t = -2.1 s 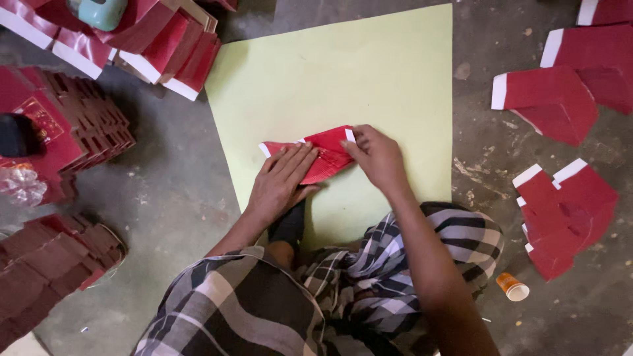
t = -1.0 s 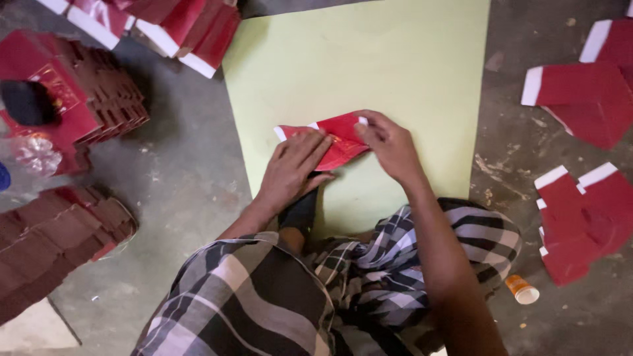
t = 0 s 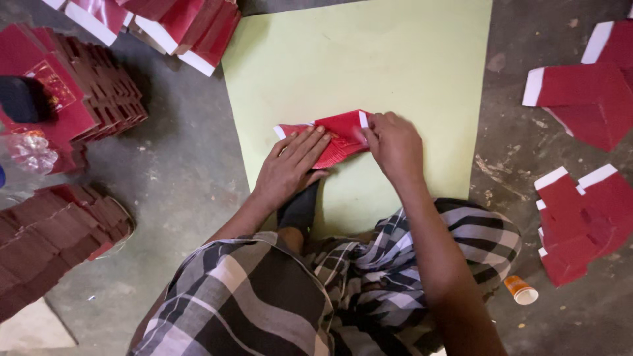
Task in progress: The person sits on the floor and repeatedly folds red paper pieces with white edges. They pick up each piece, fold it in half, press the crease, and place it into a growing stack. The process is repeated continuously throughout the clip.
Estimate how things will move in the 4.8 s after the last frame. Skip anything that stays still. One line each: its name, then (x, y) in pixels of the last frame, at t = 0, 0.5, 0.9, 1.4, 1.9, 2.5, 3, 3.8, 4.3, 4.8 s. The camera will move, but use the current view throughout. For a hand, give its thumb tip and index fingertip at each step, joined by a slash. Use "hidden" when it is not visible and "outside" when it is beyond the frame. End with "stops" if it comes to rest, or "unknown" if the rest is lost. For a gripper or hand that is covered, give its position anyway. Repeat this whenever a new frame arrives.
stack of red paper pieces with white edges: (331, 139) (333, 138) (331, 136) (330, 136) (330, 133) (330, 128) (327, 130) (328, 127) stops
left hand: (330, 174)/(329, 134) (330, 172)/(328, 132) (330, 174)/(327, 132) (330, 173)/(325, 132) (329, 172)/(323, 130) (327, 169)/(322, 129) (325, 170)/(319, 130) (325, 166)/(318, 127) stops
right hand: (357, 131)/(364, 121) (360, 131)/(364, 119) (360, 125)/(363, 118) (354, 125)/(359, 115) (353, 125)/(359, 114) (349, 122)/(355, 111) (343, 124)/(347, 112) (349, 119)/(353, 108) (344, 117)/(349, 103) (341, 118)/(349, 104)

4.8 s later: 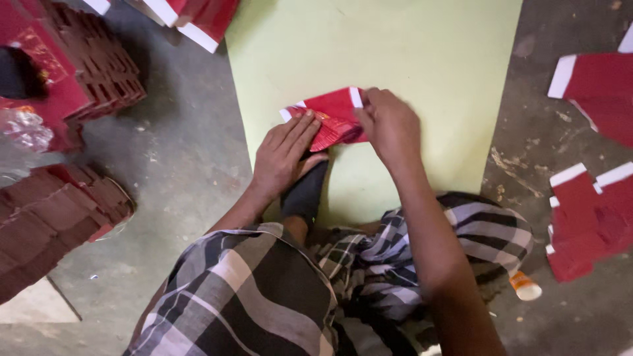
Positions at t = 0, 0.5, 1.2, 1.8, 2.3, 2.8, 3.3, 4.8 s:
left hand: (327, 159)/(320, 120) (326, 158)/(315, 119) (327, 158)/(314, 117) (327, 160)/(310, 115) (326, 160)/(309, 114) (324, 160)/(308, 117) (324, 156)/(307, 113) (321, 152)/(301, 112)
right hand: (347, 112)/(355, 97) (346, 112)/(354, 97) (338, 110)/(346, 90) (335, 111)/(344, 98) (331, 112)/(341, 96) (339, 113)/(343, 100) (337, 111)/(344, 98) (332, 112)/(338, 97)

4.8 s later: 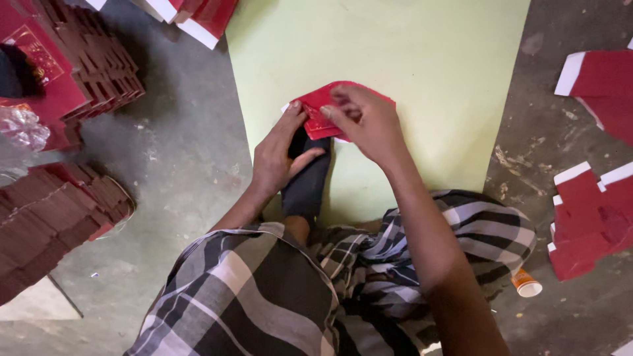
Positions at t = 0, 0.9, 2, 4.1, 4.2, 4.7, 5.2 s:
stack of red paper pieces with white edges: (323, 109) (327, 117) (344, 123) (347, 130) stops
stack of red paper pieces with white edges: hidden hidden hidden outside outside (435, 182) outside
left hand: (321, 151)/(302, 110) (324, 152)/(309, 113) (332, 131)/(321, 94) outside outside (451, 204)/(447, 168) outside
right hand: (333, 111)/(340, 96) (327, 113)/(335, 97) (364, 136)/(386, 122) (416, 77)/(420, 68) (419, 79)/(424, 68) (454, 205)/(449, 174) outside

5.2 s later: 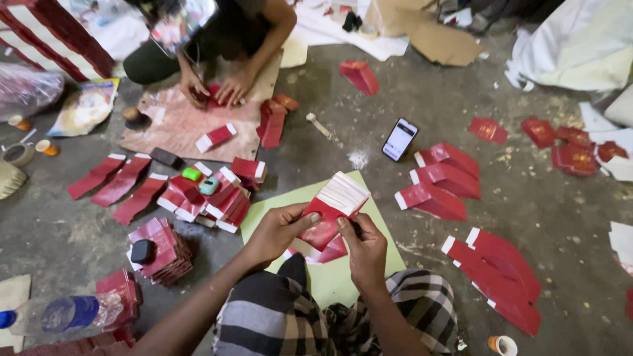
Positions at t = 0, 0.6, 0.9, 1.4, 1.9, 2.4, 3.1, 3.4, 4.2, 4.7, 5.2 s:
stack of red paper pieces with white edges: (331, 211) (319, 224) (314, 213) (284, 203) (256, 193) (229, 184) (263, 208) (259, 201) (260, 206) stops
left hand: (317, 217)/(328, 207) (303, 229)/(314, 214) (295, 224)/(303, 207) (267, 160)/(281, 148) (173, 116)/(198, 109) (202, 178)/(217, 177) (242, 216)/(252, 211) (243, 210)/(250, 205) (247, 215)/(254, 215) (247, 215)/(255, 214) (245, 214)/(251, 211)
right hand: (343, 220)/(340, 215) (330, 233)/(328, 220) (329, 227)/(326, 223) (272, 158)/(272, 155) (207, 111)/(212, 108) (235, 176)/(234, 173) (269, 216)/(265, 221) (260, 208)/(261, 210) (260, 208)/(261, 210) (256, 202)/(261, 201) (263, 203)/(263, 211)

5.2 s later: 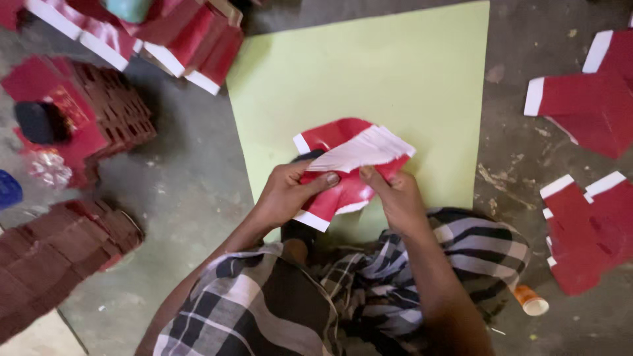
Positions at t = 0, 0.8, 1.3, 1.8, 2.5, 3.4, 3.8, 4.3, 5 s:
stack of red paper pieces with white edges: (351, 172) (351, 171) (353, 176) (343, 164) (344, 170) (314, 141) (325, 146) (322, 140) (317, 139)
left hand: (334, 181)/(340, 167) (326, 175)/(329, 162) (329, 181)/(337, 164) (324, 174)/(329, 151) (323, 172)/(327, 148) (299, 143)/(300, 133) (299, 147)/(299, 132) (309, 178)/(308, 142) (311, 175)/(305, 140)
right hand: (362, 168)/(355, 171) (357, 179)/(365, 190) (369, 166)/(364, 178) (363, 164)/(373, 180) (344, 172)/(353, 178) (362, 159)/(356, 149) (360, 154)/(357, 144) (358, 140)/(365, 134) (342, 133)/(347, 119)

